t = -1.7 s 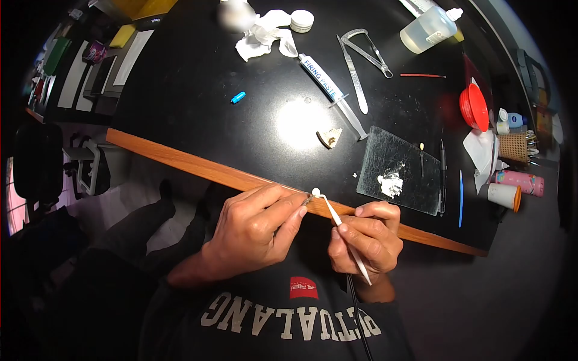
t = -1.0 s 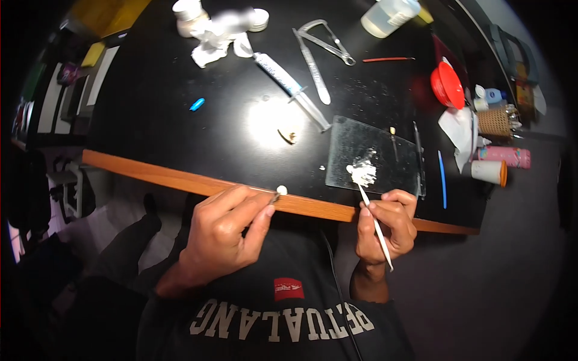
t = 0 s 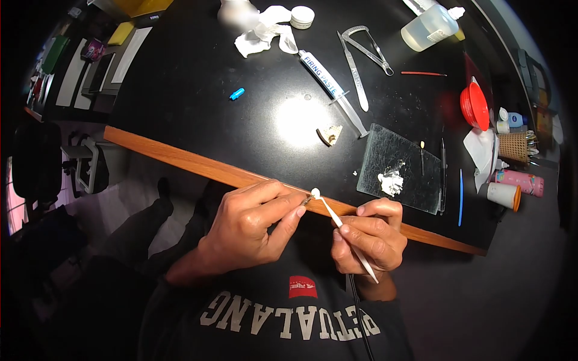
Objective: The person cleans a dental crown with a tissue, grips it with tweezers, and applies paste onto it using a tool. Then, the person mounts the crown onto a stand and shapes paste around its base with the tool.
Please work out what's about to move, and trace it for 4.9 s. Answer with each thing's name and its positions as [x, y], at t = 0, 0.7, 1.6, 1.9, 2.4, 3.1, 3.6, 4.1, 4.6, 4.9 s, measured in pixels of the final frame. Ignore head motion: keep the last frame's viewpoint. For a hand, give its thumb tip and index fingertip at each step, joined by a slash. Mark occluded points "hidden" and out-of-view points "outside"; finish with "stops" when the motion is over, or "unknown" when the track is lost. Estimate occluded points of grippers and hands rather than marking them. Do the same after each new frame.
white dental spatula tool: [347, 236] [346, 236] [405, 236] [400, 236] [354, 236] [354, 235] [355, 236] [355, 239] [349, 238] [350, 238]
metal tweezers: [305, 201] [306, 202] [311, 201] [284, 198] stops
small white dental crown: [315, 192] [315, 194] [324, 193] [331, 191] stops
left hand: [295, 208]/[303, 198] [296, 209]/[302, 198] [304, 208]/[310, 199] [311, 204]/[312, 196] [308, 202]/[312, 195] stops
right hand: [331, 229]/[338, 227] [330, 230]/[336, 229] [398, 215]/[404, 214] [390, 216]/[396, 216] [339, 224]/[345, 226] [340, 224]/[345, 224] [341, 224]/[346, 225] [340, 229]/[347, 230] [333, 231]/[338, 233] [334, 228]/[340, 231]

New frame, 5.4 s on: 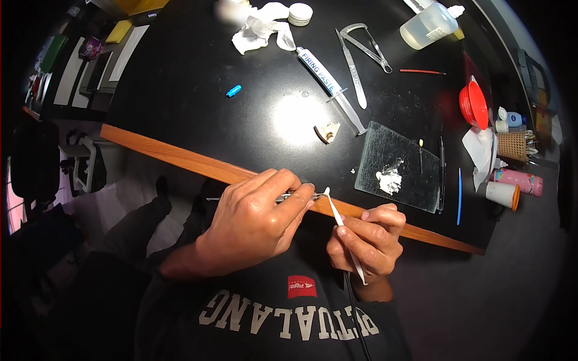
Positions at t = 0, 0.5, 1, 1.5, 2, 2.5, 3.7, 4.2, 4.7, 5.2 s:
white dental spatula tool: [347, 236] [354, 238] [381, 243] [376, 239] [375, 240] [421, 205] hidden hidden [430, 157] [430, 157]
metal tweezers: [282, 197] [281, 197] [303, 182] [299, 191] [294, 201] [289, 210] [253, 171] [255, 150] [287, 189] [284, 189]
small white dental crown: [327, 191] [326, 191] [311, 178] [284, 222] [296, 220] [293, 202] [237, 100] [215, 87] [250, 108] [256, 112]
metal scalpel: [353, 71] [353, 71] [353, 71] [353, 71] [353, 71] [353, 71] [349, 58] [396, 82] [298, 236] [418, 111]
right hand: [331, 228]/[335, 230] [340, 229]/[346, 232] [372, 236]/[381, 236] [365, 228]/[375, 230] [363, 228]/[374, 230] [420, 198]/[429, 191] [360, 78]/[368, 76] [408, 105]/[405, 116] [320, 240]/[319, 226] [440, 129]/[437, 128]

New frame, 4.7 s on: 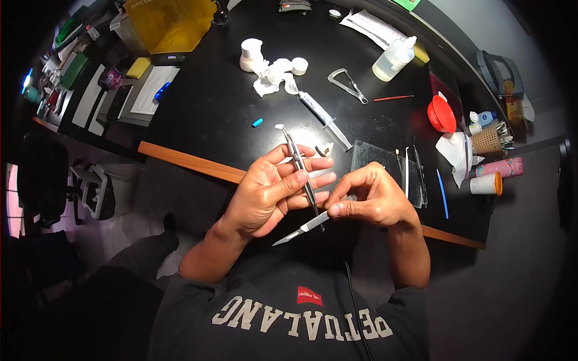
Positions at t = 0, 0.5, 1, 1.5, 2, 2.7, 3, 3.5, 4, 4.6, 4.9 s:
metal tweezers: [303, 177] [301, 180] [282, 191] [286, 139] [324, 116] [324, 120] stops
small white dental crown: [279, 126] [281, 130] [291, 124] [301, 118] hidden hidden hidden hidden hidden hidden hidden
metal scalpel: [312, 224] [389, 126] [360, 114] stops
firing paste syringe: [324, 118] [324, 118] [324, 118] [323, 113] [385, 167] [359, 174] [359, 172] [360, 171] [358, 171] [357, 172] [362, 169]
left hand: [304, 170]/[312, 152] [303, 174]/[310, 155] [282, 182]/[299, 159] [299, 165]/[295, 139] [326, 152]/[321, 124] [325, 153]/[317, 129] stops
right hand: [328, 215]/[327, 207] [403, 133]/[401, 134] [373, 116]/[375, 117] [322, 124]/[333, 114] [384, 179]/[392, 170] [363, 186]/[372, 183] [364, 185]/[373, 184] [365, 184]/[375, 183] [365, 184]/[376, 185] [365, 185]/[375, 181] [371, 182]/[379, 178]

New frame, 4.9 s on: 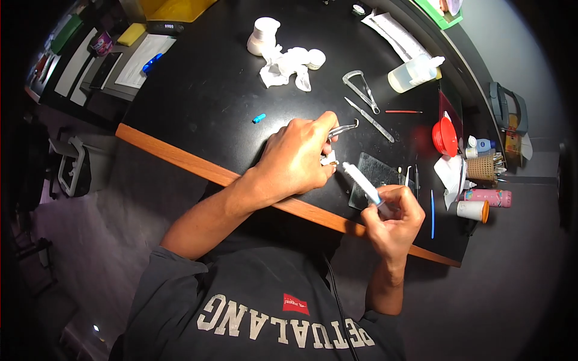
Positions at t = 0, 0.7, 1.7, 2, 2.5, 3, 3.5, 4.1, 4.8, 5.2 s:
metal tweezers: [339, 131] [306, 164] [354, 200] [349, 203] [345, 204] [342, 202] [333, 198] [326, 193] [325, 189] [321, 183]
small white dental crown: hidden [301, 97] [346, 178] [334, 183] [331, 184] [329, 183] hidden hidden hidden hidden
small wedge-shaped firing stand: [329, 160] [340, 164] [329, 190] [329, 195] [328, 194] [327, 192] [317, 190] [313, 189] [310, 187] [304, 183]
firing paste syringe: [368, 190] [353, 111] stops
left hand: [330, 166]/[326, 140] [309, 147]/[321, 134] [327, 202]/[339, 158] [328, 207]/[341, 162] [329, 205]/[340, 163] [328, 205]/[336, 162] [320, 201]/[320, 162] [320, 198]/[312, 164] [318, 195]/[309, 164] [315, 192]/[300, 160]
right hand: [374, 203]/[383, 201] [324, 201]/[330, 183] [351, 208]/[350, 200] [346, 209]/[348, 199] [343, 209]/[345, 201] [341, 208]/[342, 200] [331, 206]/[331, 200] [324, 205]/[322, 202] [322, 203]/[315, 202] [320, 198]/[314, 197]

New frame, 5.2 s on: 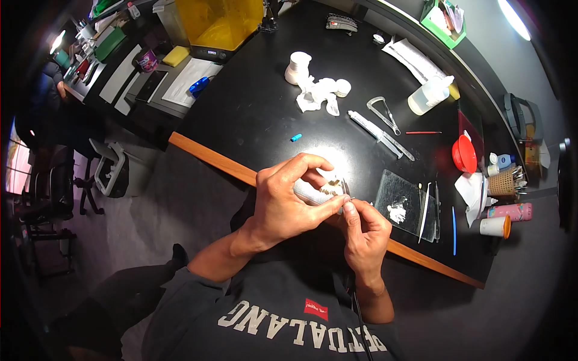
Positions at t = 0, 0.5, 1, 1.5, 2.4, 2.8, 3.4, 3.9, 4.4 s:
small white dental crown: hidden hidden hidden hidden hidden hidden hidden [316, 163] [329, 178]
small wedge-shaped firing stand: [331, 187] [327, 183] [326, 184] [325, 183] [328, 184] [327, 184] [326, 183] [314, 172] [329, 186]
left hand: [340, 196]/[328, 167] [337, 192]/[322, 163] [335, 192]/[320, 166] [334, 191]/[319, 164] [335, 191]/[322, 164] [335, 191]/[322, 164] [335, 191]/[321, 164] [316, 182]/[305, 150] [325, 197]/[323, 162]
right hand: [345, 205]/[341, 204] [342, 200]/[337, 198] [341, 200]/[336, 200] [340, 196]/[337, 195] [341, 200]/[336, 200] [341, 200]/[336, 200] [339, 198]/[337, 198] [345, 205]/[346, 197] [425, 209]/[427, 207]

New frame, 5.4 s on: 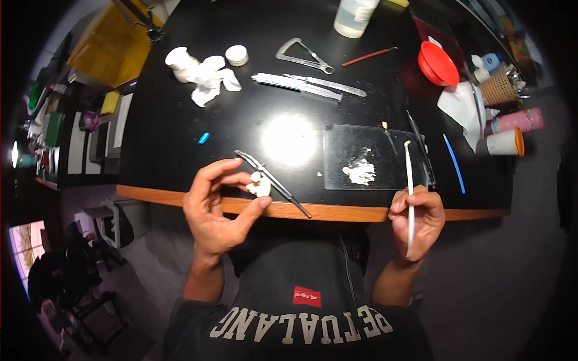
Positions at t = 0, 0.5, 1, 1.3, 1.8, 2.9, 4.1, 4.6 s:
white dental spatula tool: [410, 197] [386, 216] [380, 216] [333, 218] [313, 218] stops
small white dental crown: [256, 177] [282, 175] [283, 176] [280, 176] [281, 176] [281, 176] [281, 176] hidden
small wedge-shaped firing stand: [260, 187] [283, 185] [285, 186] [284, 189] [283, 191] [282, 190] [282, 190] hidden
left hand: [267, 199]/[237, 160] [290, 197]/[266, 160] [292, 197]/[267, 158] [292, 200]/[263, 159] stops
right hand: [404, 217]/[407, 201] [383, 217]/[383, 208] [378, 215]/[376, 206] [331, 225]/[331, 214] [312, 224]/[312, 216] stops

